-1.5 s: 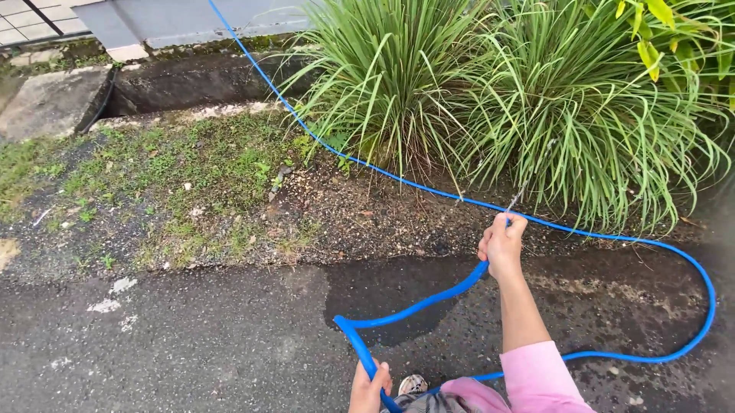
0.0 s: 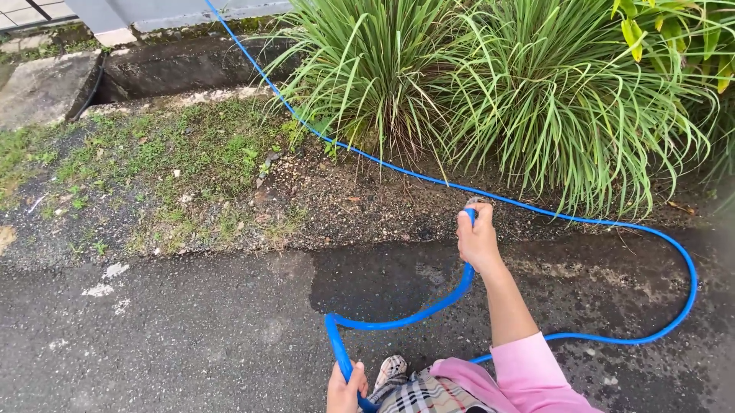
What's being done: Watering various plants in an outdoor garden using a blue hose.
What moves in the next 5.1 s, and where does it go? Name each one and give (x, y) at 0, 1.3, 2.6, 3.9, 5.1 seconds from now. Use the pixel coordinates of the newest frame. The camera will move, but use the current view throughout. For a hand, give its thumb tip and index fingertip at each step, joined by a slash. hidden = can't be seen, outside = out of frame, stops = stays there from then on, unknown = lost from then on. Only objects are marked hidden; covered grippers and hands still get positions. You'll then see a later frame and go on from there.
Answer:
blue garden hose: (431, 311) (442, 314) (465, 330) (493, 328) (497, 331)
left hand: (360, 360)/(356, 371) (369, 349)/(365, 357) (382, 347)/(374, 357) (394, 338)/(385, 346) (396, 342)/(386, 351)
right hand: (463, 212)/(466, 213) (478, 216)/(482, 215) (527, 232)/(530, 233) (585, 243)/(589, 247) (597, 249)/(600, 253)

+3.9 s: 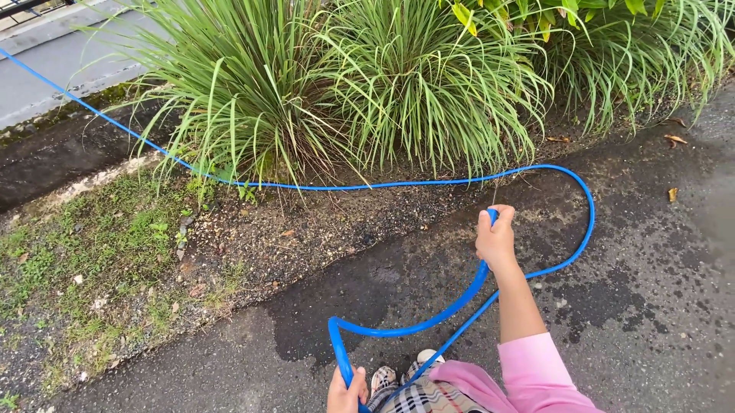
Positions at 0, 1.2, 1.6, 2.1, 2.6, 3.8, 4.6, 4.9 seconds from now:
blue garden hose: (442, 317) (446, 318) (439, 320) (417, 325) (392, 342) (428, 337) (451, 333) (431, 332)
left hand: (363, 365)/(356, 377) (365, 368)/(359, 381) (362, 370)/(356, 384) (353, 379)/(347, 394) (343, 397)/(339, 412) (358, 359)/(352, 371) (375, 342)/(367, 353) (361, 357)/(355, 370)
right hand: (485, 212)/(489, 213) (496, 213)/(499, 215) (483, 211)/(488, 213) (438, 215)/(444, 214) (381, 236)/(386, 234) (454, 238)/(459, 237) (502, 239)/(506, 243) (453, 234)/(457, 235)

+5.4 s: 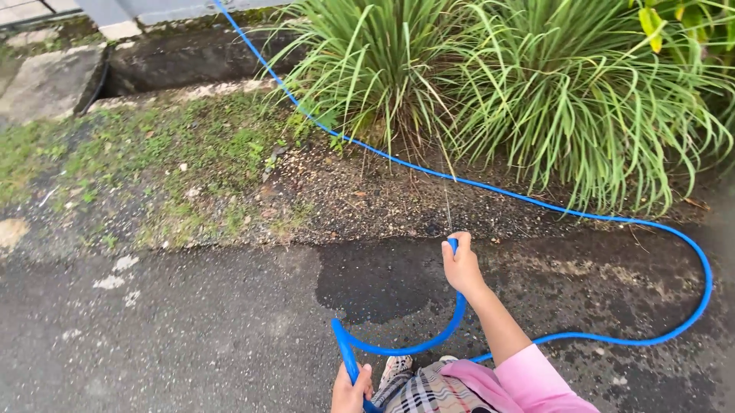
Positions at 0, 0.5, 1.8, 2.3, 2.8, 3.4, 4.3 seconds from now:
blue garden hose: (430, 344) (420, 349) (426, 358) (432, 361) (444, 365) (477, 370) (494, 389)
left hand: (369, 362)/(362, 376) (361, 374)/(356, 385) (368, 368)/(361, 380) (372, 365)/(365, 375) (383, 357)/(374, 367) (412, 337)/(400, 344) (439, 329)/(429, 335)
right hand: (445, 243)/(450, 242) (421, 247)/(426, 246) (432, 259)/(437, 255) (432, 270)/(436, 266) (458, 273)/(461, 270) (544, 291)/(549, 292) (574, 329)/(578, 329)

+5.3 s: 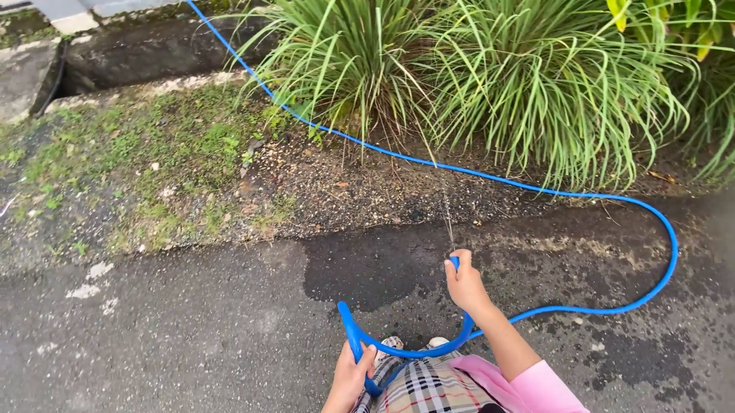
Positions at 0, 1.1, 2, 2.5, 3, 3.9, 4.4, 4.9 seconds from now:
left hand: (373, 343)/(368, 355) (367, 354)/(363, 365) stops
right hand: (447, 263)/(451, 259) (427, 258)/(430, 254) (444, 255)/(448, 250) (444, 255)/(449, 251) (439, 258)/(443, 252) (421, 272)/(424, 263) (410, 283)/(413, 273) (436, 260)/(440, 252)

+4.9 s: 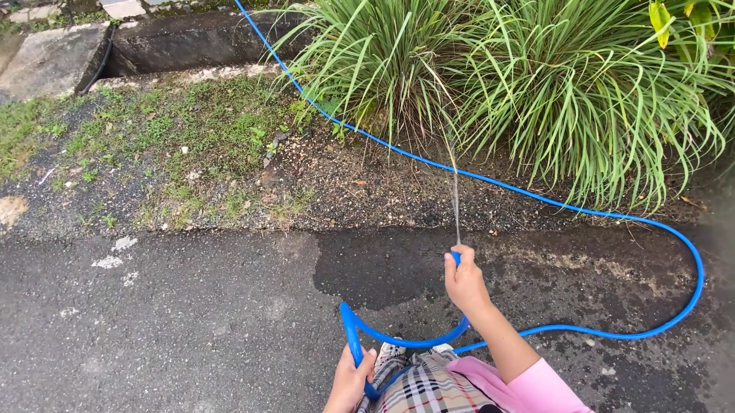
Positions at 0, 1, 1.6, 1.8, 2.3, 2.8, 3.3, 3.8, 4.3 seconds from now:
blue garden hose: (434, 342) (464, 340) (421, 320) (407, 318) (432, 312) (510, 345) (677, 359) (713, 398) outside
left hand: (373, 348)/(367, 358) (401, 317)/(393, 322) (396, 309)/(385, 312) (380, 304)/(370, 308) (380, 303)/(372, 307) (460, 314)/(449, 316) (571, 293)/(563, 299) (634, 309)/(624, 313) (671, 301)/(662, 301)
right hand: (448, 258)/(453, 252) (527, 274)/(535, 274) (434, 269)/(442, 262) (437, 262)/(445, 254) (498, 255)/(508, 252) (580, 283)/(582, 279) outside outside outside

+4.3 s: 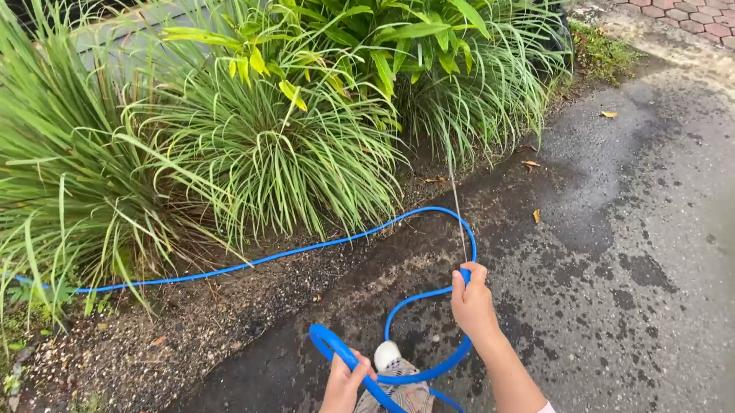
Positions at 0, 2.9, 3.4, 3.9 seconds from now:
blue garden hose: (423, 376) outside outside (709, 335)
right hand: (457, 275)/(462, 269) (575, 378)/(555, 363) (646, 282)/(636, 277) (716, 228)/(707, 225)

